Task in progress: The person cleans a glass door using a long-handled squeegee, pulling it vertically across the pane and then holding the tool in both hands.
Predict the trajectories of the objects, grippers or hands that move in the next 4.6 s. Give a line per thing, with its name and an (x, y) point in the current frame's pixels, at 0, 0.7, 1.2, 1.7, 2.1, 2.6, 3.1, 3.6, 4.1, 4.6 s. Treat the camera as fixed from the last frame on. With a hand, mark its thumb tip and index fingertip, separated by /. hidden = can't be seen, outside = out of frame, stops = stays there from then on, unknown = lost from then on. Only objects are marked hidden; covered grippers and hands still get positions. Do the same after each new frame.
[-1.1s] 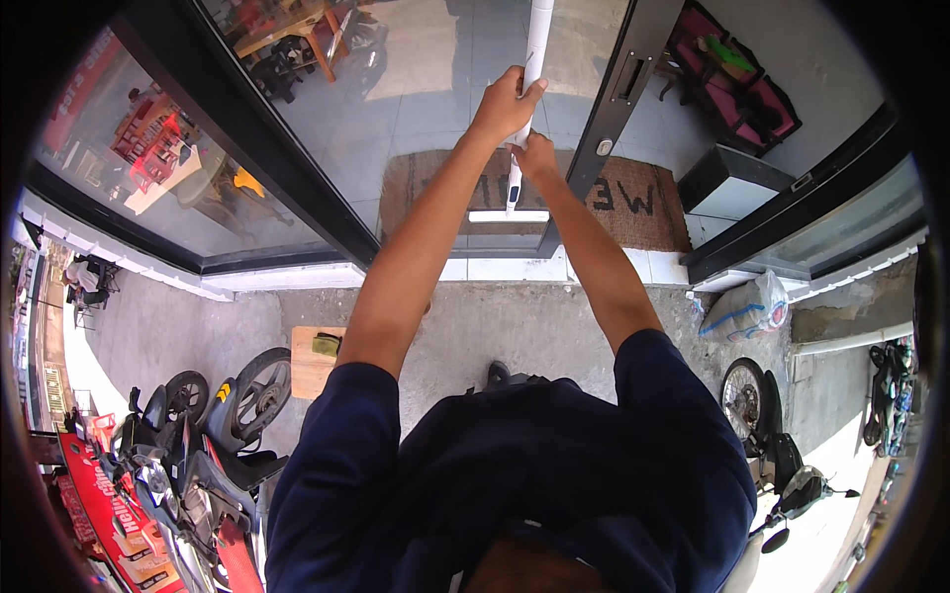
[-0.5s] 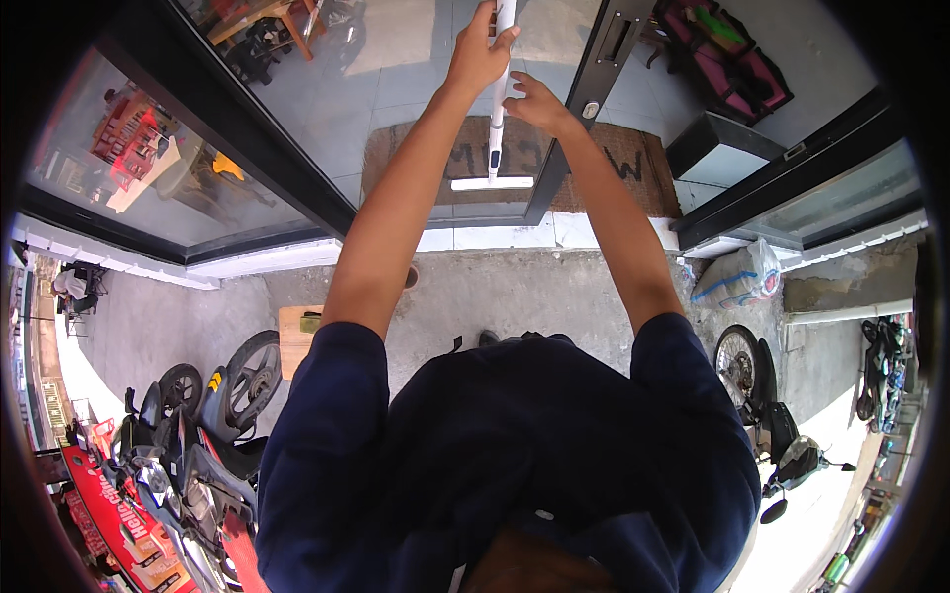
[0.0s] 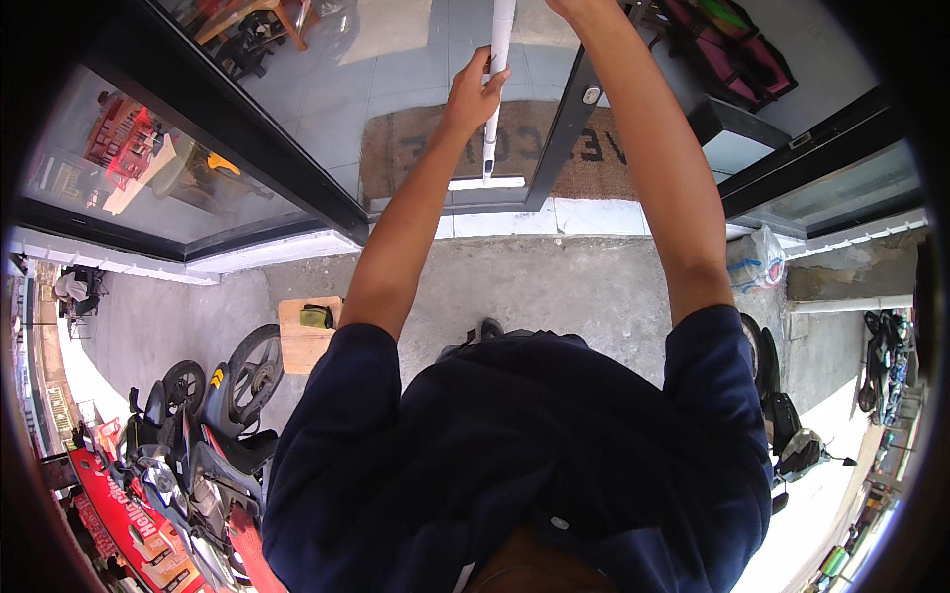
white long-handled squeegee: (499, 62) (408, 87) (509, 253) (547, 266) (570, 200) (619, 208) (521, 216) (546, 250) (471, 247) (507, 290)
left hand: (510, 70)/(498, 53) (446, 101)/(420, 108) (444, 209)/(456, 228) (492, 214)/(499, 211) (497, 157)/(498, 157) (583, 172)/(579, 173) (471, 189)/(463, 188) (514, 223)/(506, 217) (444, 220)/(445, 219) (435, 241)/(466, 245)
right hand: outside outside (795, 389)/(788, 348) (795, 482)/(791, 453) (798, 359)/(789, 337) (804, 386)/(798, 368) (730, 325)/(717, 307) (735, 401)/(727, 380) (586, 318)/(580, 291) (732, 463)/(731, 434)

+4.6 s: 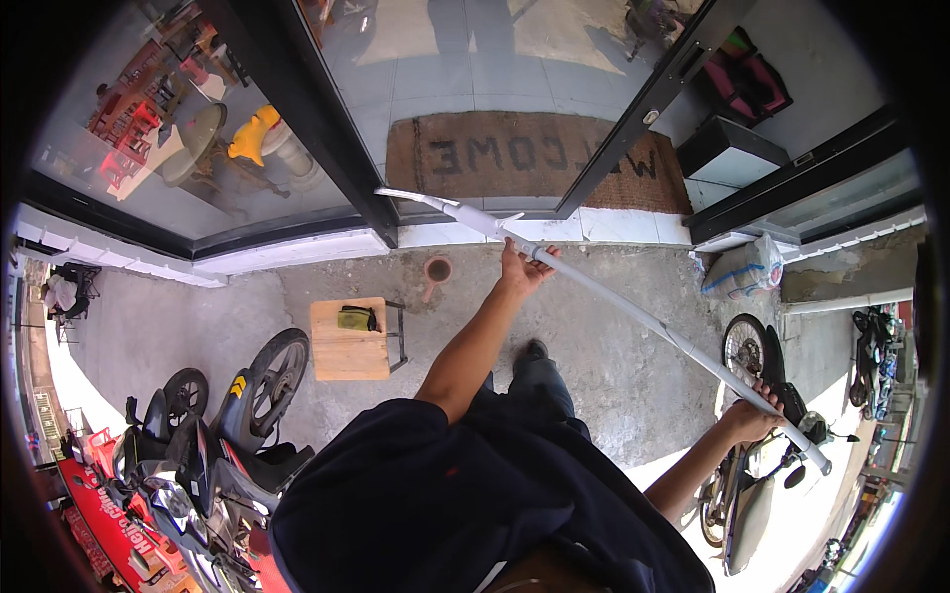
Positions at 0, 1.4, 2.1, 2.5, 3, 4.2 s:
white long-handled squeegee: (591, 285) (515, 135) (582, 143) (574, 146) (571, 150) (579, 144)
left hand: (509, 240)/(536, 244) (532, 122)/(525, 136) (599, 133)/(582, 140) (591, 130)/(576, 137) (586, 133)/(571, 140) (597, 129)/(582, 135)
right hand: (781, 419)/(777, 397) (671, 52)/(722, 65) (660, 46)/(703, 45) stops

